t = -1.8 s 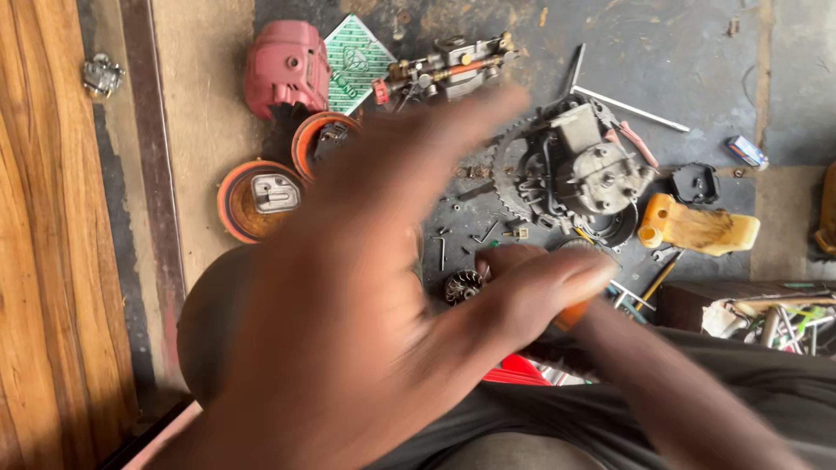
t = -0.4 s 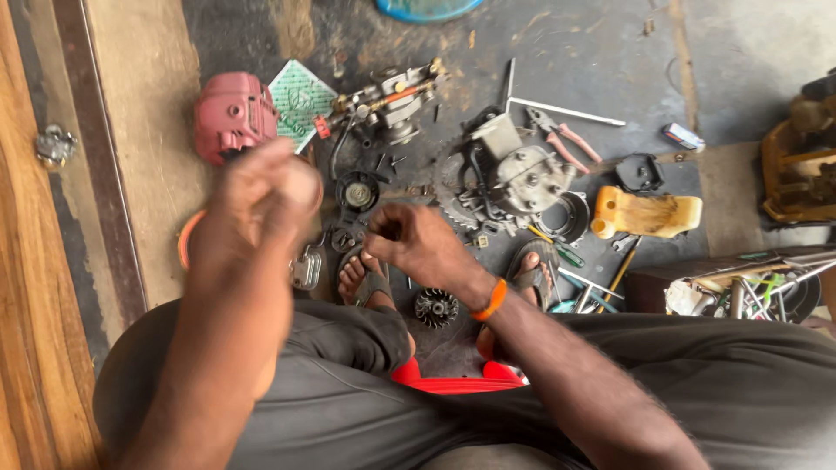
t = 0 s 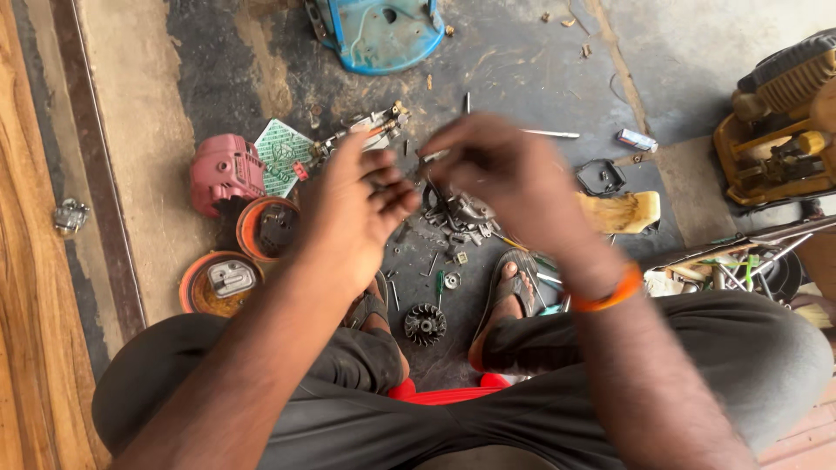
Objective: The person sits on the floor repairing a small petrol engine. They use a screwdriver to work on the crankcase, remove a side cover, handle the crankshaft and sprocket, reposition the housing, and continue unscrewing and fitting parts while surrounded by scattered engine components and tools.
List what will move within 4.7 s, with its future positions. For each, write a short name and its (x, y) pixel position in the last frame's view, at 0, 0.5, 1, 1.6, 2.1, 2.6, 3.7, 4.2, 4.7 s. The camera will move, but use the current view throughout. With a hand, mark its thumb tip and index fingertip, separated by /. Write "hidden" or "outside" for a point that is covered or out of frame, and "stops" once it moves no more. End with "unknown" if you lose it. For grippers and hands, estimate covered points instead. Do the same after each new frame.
small steel bolt: (422, 167) (513, 183) (512, 187) (506, 193) (508, 190) (504, 196) hidden hidden hidden
small steel bolt: hidden (434, 183) (425, 187) (414, 203) (415, 208) (418, 208) hidden hidden hidden
left hand: (361, 128)/(386, 161) (429, 168)/(456, 162) (414, 170)/(446, 160) (411, 174)/(434, 173) (417, 174)/(435, 179) (418, 176)/(438, 180) (400, 151)/(422, 166) unknown
right hand: (450, 170)/(430, 145) (527, 194)/(527, 186) (525, 204)/(522, 194) (514, 204)/(514, 196) (517, 201)/(516, 197) (509, 199)/(511, 198) (797, 330)/(771, 283) (540, 365)/(545, 357) (525, 311)/(535, 305)

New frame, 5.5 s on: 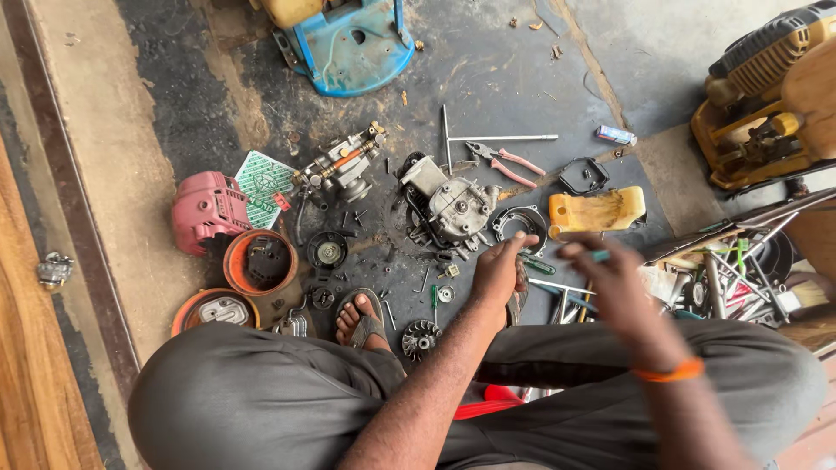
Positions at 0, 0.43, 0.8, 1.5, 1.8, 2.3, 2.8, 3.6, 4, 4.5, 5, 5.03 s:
teal T-handle screwdriver: (584, 255) (522, 254) (520, 249) (526, 259) (524, 256) (520, 253) (519, 254) (523, 250) stops
left hand: (521, 238)/(536, 243) (505, 241)/(520, 239) (508, 240)/(523, 236) (518, 232)/(513, 246) (517, 238)/(531, 239) (518, 233)/(522, 249) (505, 235)/(514, 246) (507, 227)/(518, 237) (508, 224)/(520, 230) stops
right hand: (579, 253)/(571, 243) (526, 263)/(515, 256) (525, 261)/(528, 246) (535, 286)/(561, 246) (555, 263)/(534, 264) (531, 286)/(552, 251) (527, 288)/(571, 240) (538, 278)/(552, 246) (534, 287)/(566, 241) (536, 287)/(567, 243) (549, 267)/(558, 245) (554, 259)/(551, 245)

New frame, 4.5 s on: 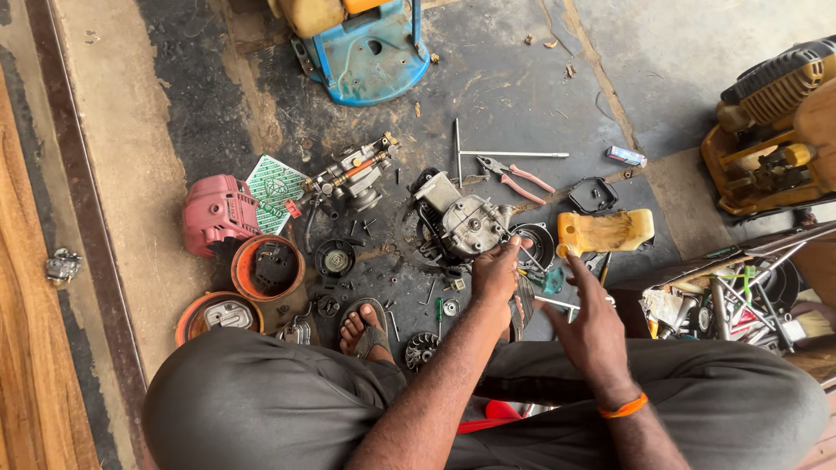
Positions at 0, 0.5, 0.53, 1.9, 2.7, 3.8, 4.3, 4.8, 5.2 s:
right hand: (543, 305)/(576, 262) (557, 286)/(565, 263) (562, 278)/(559, 262) (560, 274)/(555, 262) (561, 264)/(548, 260) (543, 298)/(569, 262) (555, 286)/(562, 263) (555, 270)/(543, 269) (550, 282)/(555, 261)

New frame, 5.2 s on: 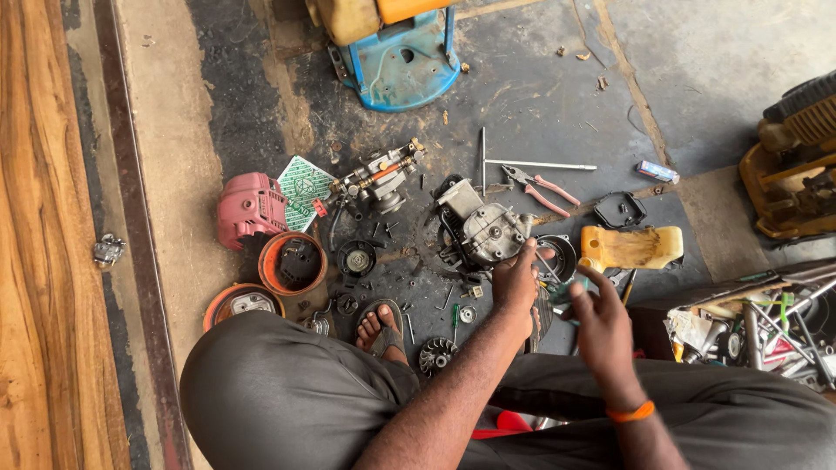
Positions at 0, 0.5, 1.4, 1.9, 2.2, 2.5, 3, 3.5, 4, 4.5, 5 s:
left hand: (532, 242)/(551, 255) (528, 243)/(550, 257) (528, 243)/(549, 255) (527, 244)/(548, 257) (540, 248)/(528, 269) (479, 165)/(455, 166) (472, 194)/(460, 180) (484, 187)/(459, 175) (501, 185)/(480, 186) (494, 185)/(477, 192) (494, 184)/(477, 194)
right hand: (573, 295)/(578, 275) (575, 286)/(575, 271) (567, 300)/(585, 276) (542, 310)/(587, 275) (542, 311)/(575, 275) (544, 305)/(567, 271) (581, 288)/(565, 290) (585, 267)/(554, 271) (555, 269)/(542, 273) (547, 276)/(553, 267) (548, 278)/(554, 269)

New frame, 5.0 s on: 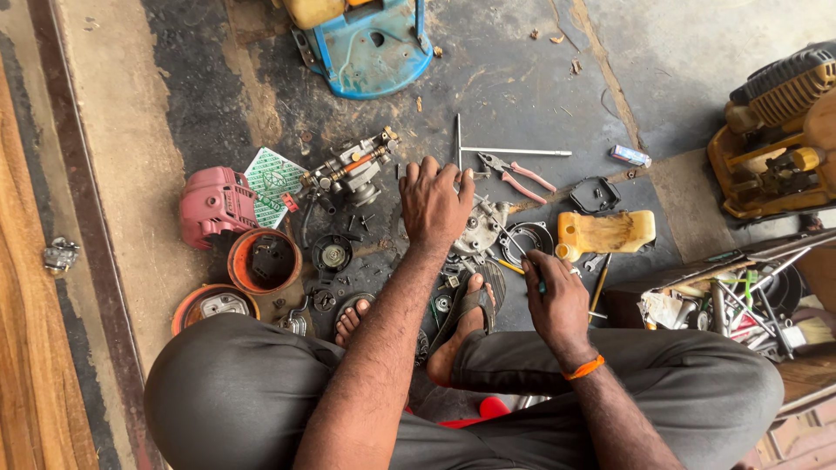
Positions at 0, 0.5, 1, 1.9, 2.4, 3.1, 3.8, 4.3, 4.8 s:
teal T-handle screwdriver: (520, 249) (519, 250) (519, 252) (520, 249) (546, 271) (580, 298) (607, 235) (519, 260) (500, 281)
left hand: (468, 172)/(452, 182) (468, 173)/(452, 184) (469, 172)/(454, 183) (470, 175)/(451, 191) (475, 158)/(453, 172) (418, 133)/(414, 118) (433, 140)/(429, 126) (464, 254)/(460, 247) (468, 278)/(468, 266)
right hand: (525, 266)/(530, 256) (523, 267)/(528, 255) (525, 270)/(528, 255) (523, 258)/(528, 266) (544, 265)/(549, 257) (556, 313)/(572, 308) (595, 256)/(590, 260) (495, 280)/(499, 269) (480, 297)/(483, 276)

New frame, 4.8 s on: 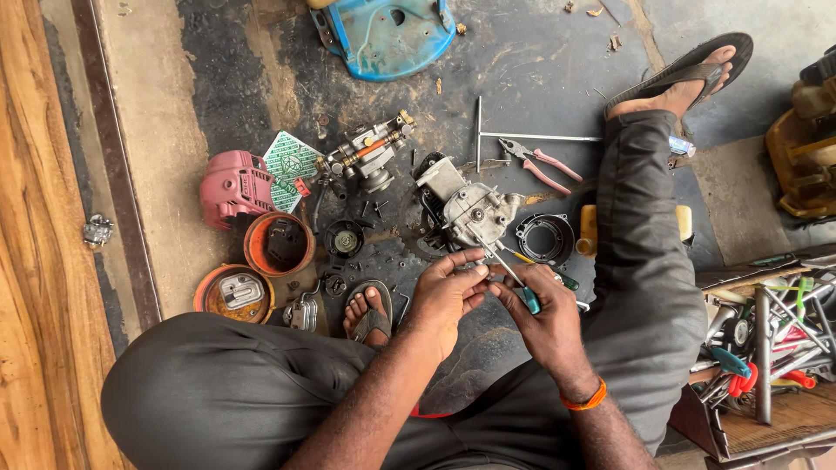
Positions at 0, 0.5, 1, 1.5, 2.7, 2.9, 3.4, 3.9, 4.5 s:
teal T-handle screwdriver: (513, 275) (500, 250) (476, 232) (484, 228) (505, 287) stops
left hand: (482, 270)/(483, 257) (434, 261)/(426, 234) (389, 211)/(362, 175) (411, 227)/(387, 190) (490, 268)/(498, 273) (492, 269)/(499, 274) (488, 266)/(501, 263) (490, 261)/(490, 268) (488, 262)/(500, 263)
right hand: (492, 291)/(496, 269) (486, 263)/(492, 250) (481, 246)/(486, 233) (480, 243)/(494, 232) (507, 299)/(492, 297) (505, 298)/(492, 296) (518, 285)/(503, 275) (500, 336)/(560, 278) (539, 292)/(513, 283)

